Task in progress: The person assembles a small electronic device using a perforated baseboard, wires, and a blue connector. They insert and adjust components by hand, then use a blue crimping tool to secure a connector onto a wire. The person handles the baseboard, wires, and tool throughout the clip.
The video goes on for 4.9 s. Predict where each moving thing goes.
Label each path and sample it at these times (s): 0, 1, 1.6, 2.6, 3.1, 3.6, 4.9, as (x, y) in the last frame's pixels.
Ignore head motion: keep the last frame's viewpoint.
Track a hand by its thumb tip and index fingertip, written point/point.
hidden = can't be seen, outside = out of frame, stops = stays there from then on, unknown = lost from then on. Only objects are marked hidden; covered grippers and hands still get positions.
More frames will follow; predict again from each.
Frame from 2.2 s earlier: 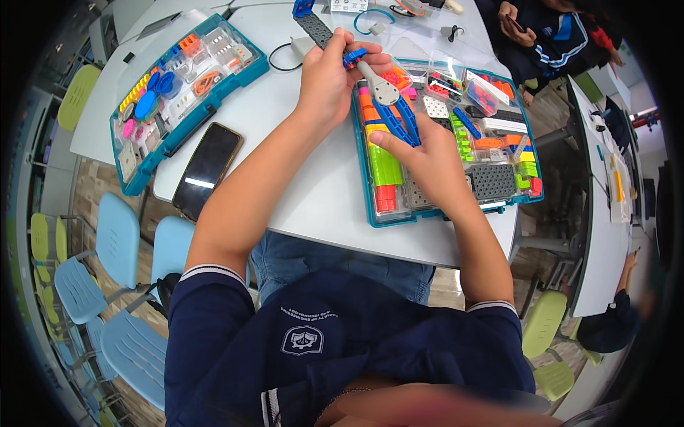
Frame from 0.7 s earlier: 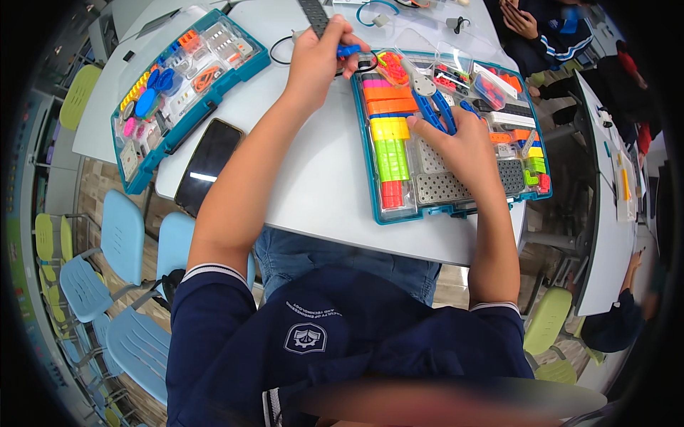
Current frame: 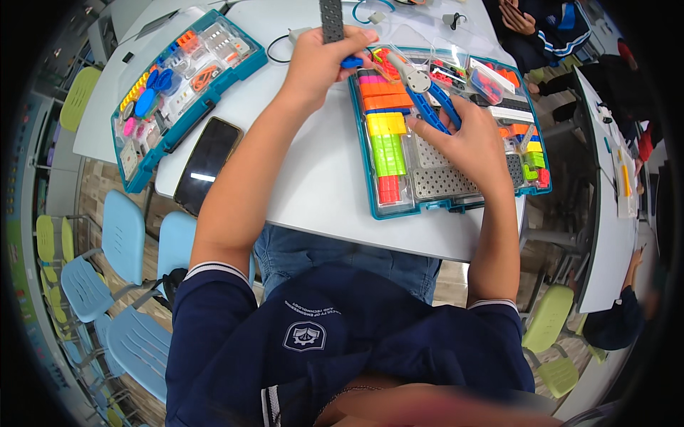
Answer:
blue and grey crimping pliers: (422, 92) (409, 91) (407, 89) (397, 102) (401, 97) (401, 97) (411, 97)
dark grey perforated strip: (331, 19) (309, 20) (322, 26) (326, 26) (328, 25) (327, 26) (320, 28)
small blue connector plate: (352, 63) (350, 40) (369, 47) hidden hidden hidden (353, 46)
left hand: (377, 37)/(374, 41) (329, 15)/(350, 35) (352, 16)/(370, 41) (377, 29)/(347, 36) (386, 33)/(347, 36) (386, 32)/(347, 36) (378, 46)/(338, 40)
right hand: (412, 125)/(448, 127) (395, 126)/(424, 93) (392, 124)/(418, 87) (403, 115)/(399, 150) (399, 121)/(405, 145) (397, 117)/(406, 139) (411, 110)/(413, 144)

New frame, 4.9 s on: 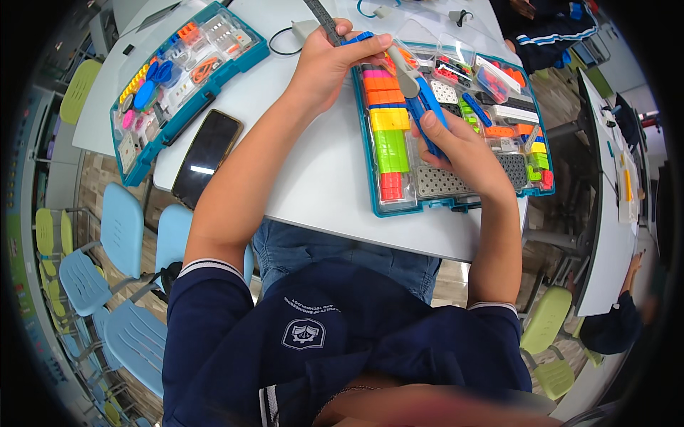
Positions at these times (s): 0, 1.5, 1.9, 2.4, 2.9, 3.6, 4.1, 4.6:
blue and grey crimping pliers: (416, 93) (455, 73) (451, 72) (451, 79) (430, 84) (441, 83) (445, 84) (456, 89)
dark grey perforated strip: (324, 20) (368, 27) (368, 41) (363, 38) (358, 35) (357, 33) (357, 32) (367, 35)
small blue connector plate: (358, 39) (306, 26) (314, 11) (323, 7) hidden hidden hidden hidden
small blue connector plate: hidden (378, 14) (396, 29) (399, 43) (388, 41) (391, 43) (393, 42) (403, 47)
left hand: (383, 40)/(343, 33) (365, 29)/(373, 17) (361, 39)/(379, 33) (361, 42)/(377, 39) (350, 35)/(369, 31) (350, 34)/(370, 31) (351, 33)/(373, 31) (364, 38)/(383, 35)
right hand: (416, 106)/(417, 140) (425, 100)/(469, 66) (432, 97)/(469, 61) (436, 98)/(470, 68) (415, 116)/(432, 110) (429, 119)/(444, 107) (429, 121)/(459, 100) (443, 121)/(474, 100)

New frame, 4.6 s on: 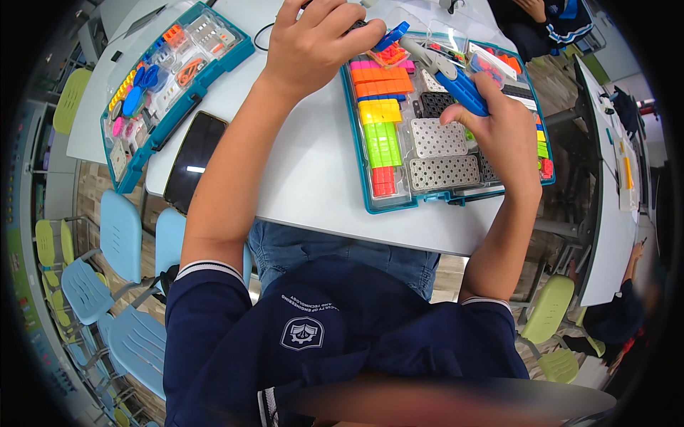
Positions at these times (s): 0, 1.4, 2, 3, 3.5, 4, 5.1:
blue and grey crimping pliers: (449, 77) (450, 75) (440, 80) (456, 68) (458, 69) (459, 71) (445, 94)
dark grey perforated strip: (353, 26) (353, 18) (353, 38) (363, 27) hidden hidden (365, 33)
small blue connector plate: hidden (282, 7) hidden (297, 9) (311, 11) (307, 12) hidden
small blue connector plate: (391, 36) (369, 9) (378, 22) (378, 16) (400, 37) (399, 36) (402, 44)
left hand: (349, 28)/(369, 24) (353, 26)/(354, 14) (390, 51)/(383, 41) (382, 43)/(361, 22) (368, 45)/(377, 44) (364, 44)/(376, 45) (365, 40)/(371, 35)
right hand: (436, 111)/(468, 89) (450, 101)/(463, 101) (446, 104)/(457, 91) (446, 87)/(479, 63) (452, 87)/(483, 56) (456, 89)/(483, 54) (424, 107)/(445, 139)

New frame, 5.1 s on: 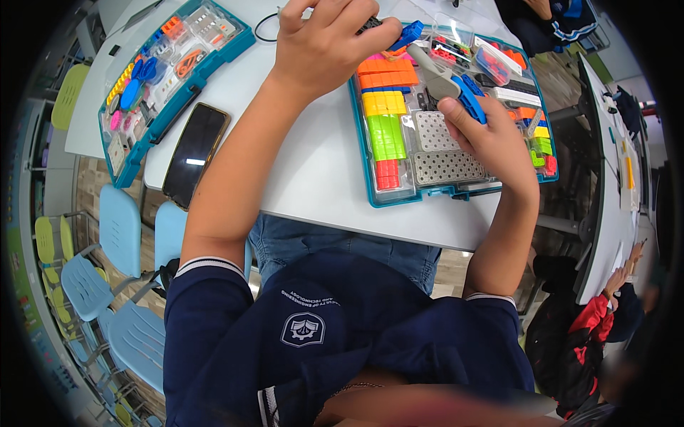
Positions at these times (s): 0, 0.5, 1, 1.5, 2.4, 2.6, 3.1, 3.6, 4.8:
blue and grey crimping pliers: (451, 88) (467, 106) (460, 82) (445, 86) (465, 70) (467, 72) (505, 70) (495, 80) (557, 90)
dark grey perforated strip: (370, 23) (365, 22) (361, 20) (357, 19) (370, 16) (366, 18) (403, 47) (431, 104) (346, 35)
small blue connector plate: (407, 35) (412, 38) (391, 13) (391, 27) (389, 10) (399, 14) (433, 41) (446, 102) (529, 76)
left hand: (369, 30)/(376, 26) (356, 22)/(369, 17) (365, 32)/(367, 22) (375, 42)/(385, 37) (372, 25)/(366, 10) (369, 24)/(368, 10) (400, 52)/(401, 37) (431, 91)/(424, 86) (306, 25)/(335, 35)
right hand: (430, 100)/(449, 133) (461, 116)/(472, 148) (441, 91)/(459, 122) (430, 100)/(449, 109) (443, 84)/(471, 74) (445, 87)/(465, 75) (500, 69)/(461, 61) (457, 92)/(448, 76) (540, 77)/(534, 77)

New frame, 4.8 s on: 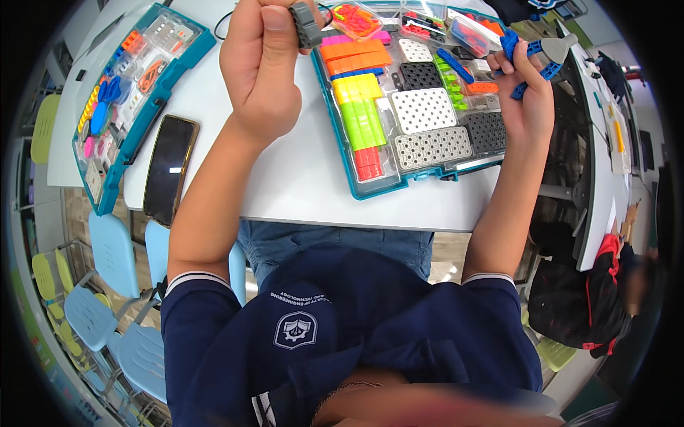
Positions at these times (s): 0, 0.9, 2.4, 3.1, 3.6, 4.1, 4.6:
blue and grey crimping pliers: (541, 58) (529, 51) (464, 78) (450, 79) (440, 84) (434, 82) (430, 64)
dark grey perforated strip: (302, 21) (283, 6) hidden (107, 72) hidden hidden hidden
small blue connector plate: hidden (319, 20) (98, 73) (125, 53) (139, 38) (164, 14) outside
small blue connector plate: (510, 45) (483, 31) hidden hidden hidden hidden hidden
left hand: (256, 18)/(292, 23) outside (95, 45)/(97, 53) (118, 54)/(114, 63) (121, 58)/(118, 64) (117, 51)/(108, 59) outside
right hand: (522, 46)/(515, 45) (492, 45)/(492, 34) (425, 66)/(441, 65) (418, 73)/(434, 64) (418, 84)/(426, 68) (413, 80)/(423, 64) (404, 70)/(435, 42)

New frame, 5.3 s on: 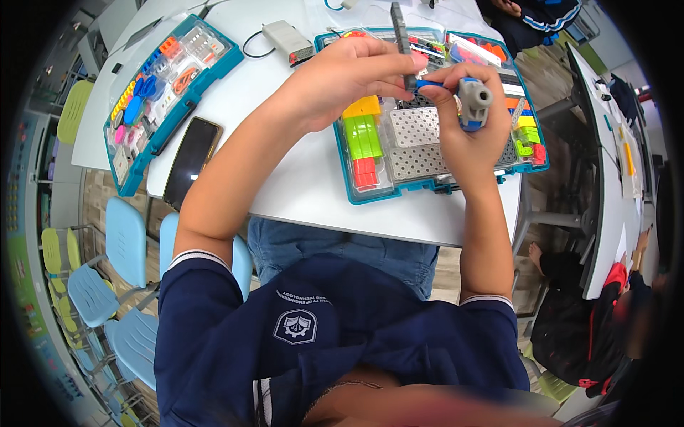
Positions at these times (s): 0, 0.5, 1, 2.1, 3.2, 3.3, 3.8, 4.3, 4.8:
blue and grey crimping pliers: (472, 104) (496, 108) (580, 117) (600, 133) (597, 136) (595, 137) (594, 134) (597, 127) (597, 122)
dark grey perforated strip: (402, 41) (399, 40) (300, 0) (342, 8) (488, 83) (488, 82) (488, 89) (495, 92) (495, 90)
small blue connector plate: (429, 84) (433, 90) (534, 78) (570, 94) hidden hidden hidden hidden hidden
left hand: (421, 55)/(417, 74) (417, 71)/(419, 74) (325, 5)/(330, 2) (341, 23)/(336, 11) (472, 73)/(472, 69) (470, 70)/(472, 67) (468, 80)/(463, 79) (487, 93)/(488, 82) (476, 83)/(485, 74)
right hand: (430, 86)/(446, 80) (429, 89)/(456, 83) (532, 65)/(557, 79) (579, 96)/(591, 108) (573, 91)/(587, 100) (572, 91)/(587, 100) (570, 84)/(584, 93) stops

